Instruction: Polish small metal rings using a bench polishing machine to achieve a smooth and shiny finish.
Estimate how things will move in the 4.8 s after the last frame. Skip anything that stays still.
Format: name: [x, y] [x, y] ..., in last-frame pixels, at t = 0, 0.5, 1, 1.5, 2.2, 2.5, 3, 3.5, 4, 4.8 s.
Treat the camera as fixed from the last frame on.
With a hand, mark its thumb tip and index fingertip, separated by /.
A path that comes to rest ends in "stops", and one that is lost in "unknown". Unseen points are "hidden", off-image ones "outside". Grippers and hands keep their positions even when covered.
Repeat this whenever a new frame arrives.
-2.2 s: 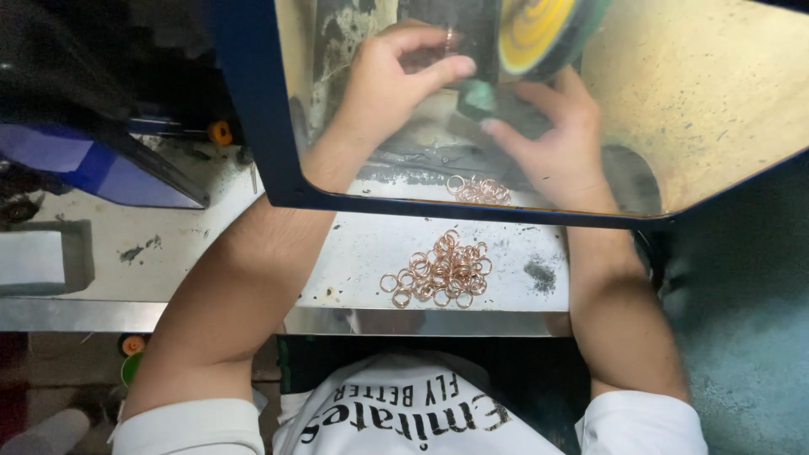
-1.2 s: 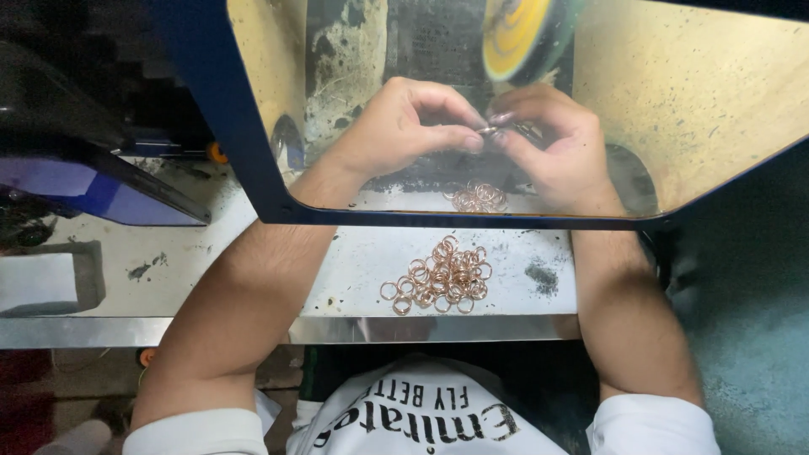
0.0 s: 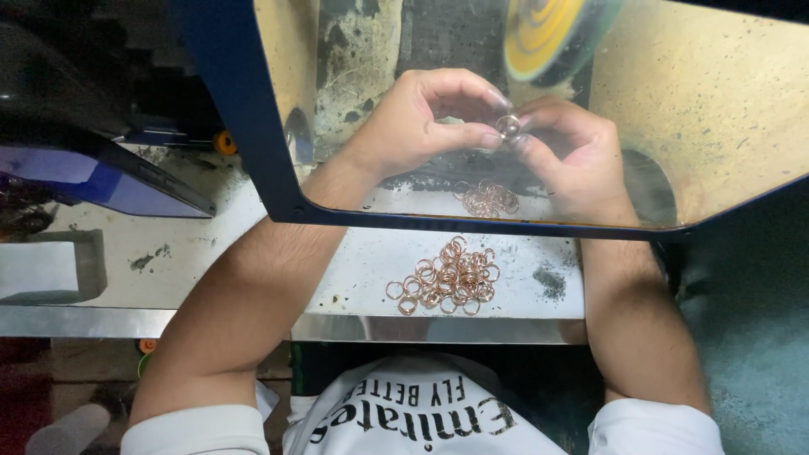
small rose-gold metal ring: [508, 128] [508, 130] [510, 131] [512, 116] [513, 89] [506, 82] [518, 97] [513, 91] stops
left hand: [502, 143]/[505, 109] [500, 144]/[499, 124] [501, 142]/[494, 129] [507, 126]/[504, 114] [506, 95]/[507, 89] [505, 98]/[505, 94] [515, 106]/[506, 100] [505, 95]/[501, 93] [504, 92]/[504, 92] [504, 90]/[508, 85]
right hand: [508, 135]/[514, 126] [514, 130]/[518, 125] [512, 134]/[520, 121] [513, 116]/[519, 106] [521, 92]/[514, 99] [517, 94]/[509, 108] [521, 99]/[514, 95] [513, 91]/[501, 89] [515, 92]/[510, 96] [516, 93]/[521, 111]

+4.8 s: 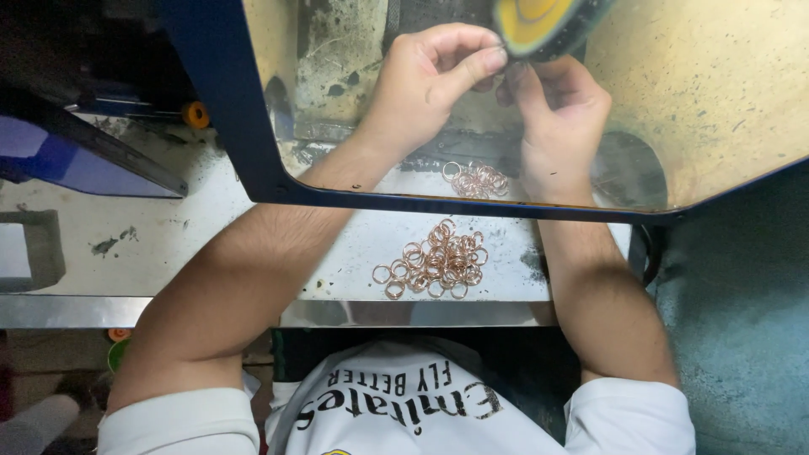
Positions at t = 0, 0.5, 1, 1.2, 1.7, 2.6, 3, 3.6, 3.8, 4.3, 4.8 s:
small rose-gold metal ring: [508, 58] [512, 55] [517, 77] [509, 60] [518, 82] [501, 57] [520, 82] [513, 88] [516, 68] stops
left hand: [503, 58]/[506, 53] [507, 60]/[507, 59] [510, 78]/[507, 69] [505, 63]/[498, 59] [508, 82]/[507, 78] [504, 62]/[494, 59] [513, 87]/[507, 81] [502, 88]/[500, 78] [504, 84]/[503, 73] [504, 80]/[510, 68] [503, 80]/[510, 66]
right hand: [514, 62]/[518, 82] [513, 65]/[515, 79] [513, 77]/[520, 75] [512, 63]/[505, 73] [514, 83]/[518, 74] [497, 60]/[490, 67] [516, 76]/[514, 74] [501, 94]/[517, 92] [511, 75]/[517, 75] stops

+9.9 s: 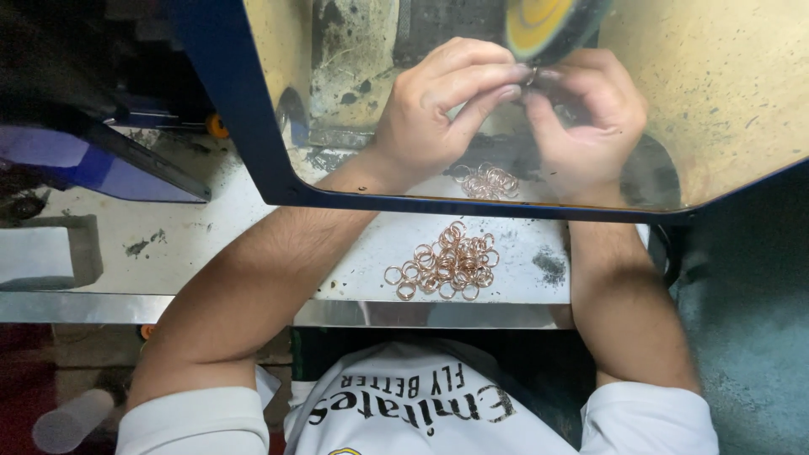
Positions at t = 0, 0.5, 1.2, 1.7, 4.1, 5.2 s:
small rose-gold metal ring: [393, 274] [393, 274] [393, 274] [393, 274] hidden [472, 146]
right hand: [525, 82]/[538, 74] [530, 78]/[537, 80] [530, 76]/[539, 75] [533, 81]/[539, 78] [393, 294]/[379, 276] [470, 157]/[487, 139]

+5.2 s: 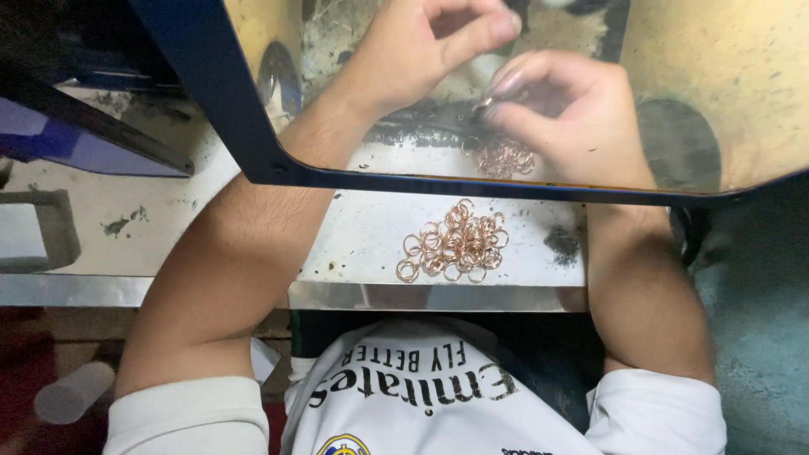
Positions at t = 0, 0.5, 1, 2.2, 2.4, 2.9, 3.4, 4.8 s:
small rose-gold metal ring: [487, 101] [538, 60] [537, 57] [540, 57] [533, 65] [535, 61] [536, 62] [549, 8]
left hand: [518, 38]/[514, 45] [533, 76]/[529, 57] [529, 70]/[526, 52] [524, 73]/[538, 16] [529, 73]/[531, 51] [530, 76]/[517, 61] [530, 89]/[530, 42] [547, 26]/[546, 13]
right hand: [482, 117]/[501, 96] [538, 74]/[559, 54] [540, 70]/[552, 48] [543, 62]/[546, 61] [544, 70]/[544, 65] [539, 77]/[548, 58] [546, 68]/[546, 63] [559, 18]/[557, 26]

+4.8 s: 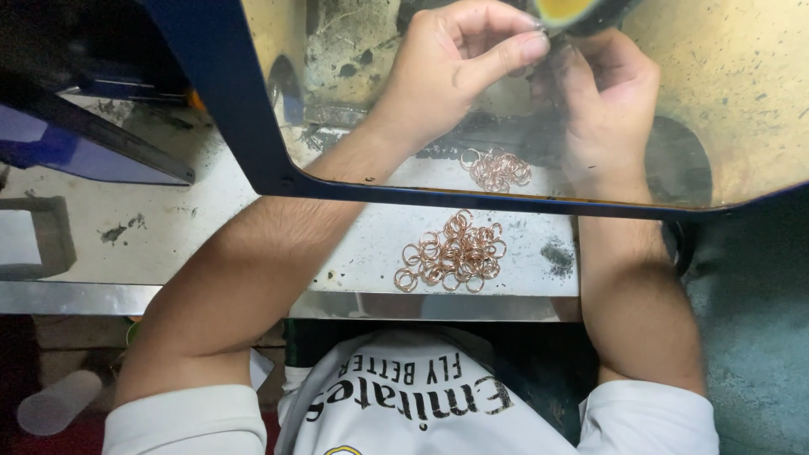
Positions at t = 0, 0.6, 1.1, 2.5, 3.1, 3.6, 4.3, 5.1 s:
small rose-gold metal ring: [546, 34] [553, 35] [538, 31] [544, 39] [534, 25] [555, 47] [545, 30] [570, 82]
left hand: [544, 49]/[544, 37] [546, 52]/[543, 40] [532, 37]/[527, 34] [537, 41]/[532, 41] [527, 33]/[527, 35] [541, 49]/[538, 47] [536, 34]/[535, 35] [556, 89]/[557, 77]
right hand: [555, 42]/[553, 48] [559, 48]/[556, 48] [541, 33]/[524, 32] [545, 44]/[537, 36] [543, 41]/[534, 39] [551, 56]/[550, 53] [550, 42]/[540, 41] [565, 83]/[571, 75]

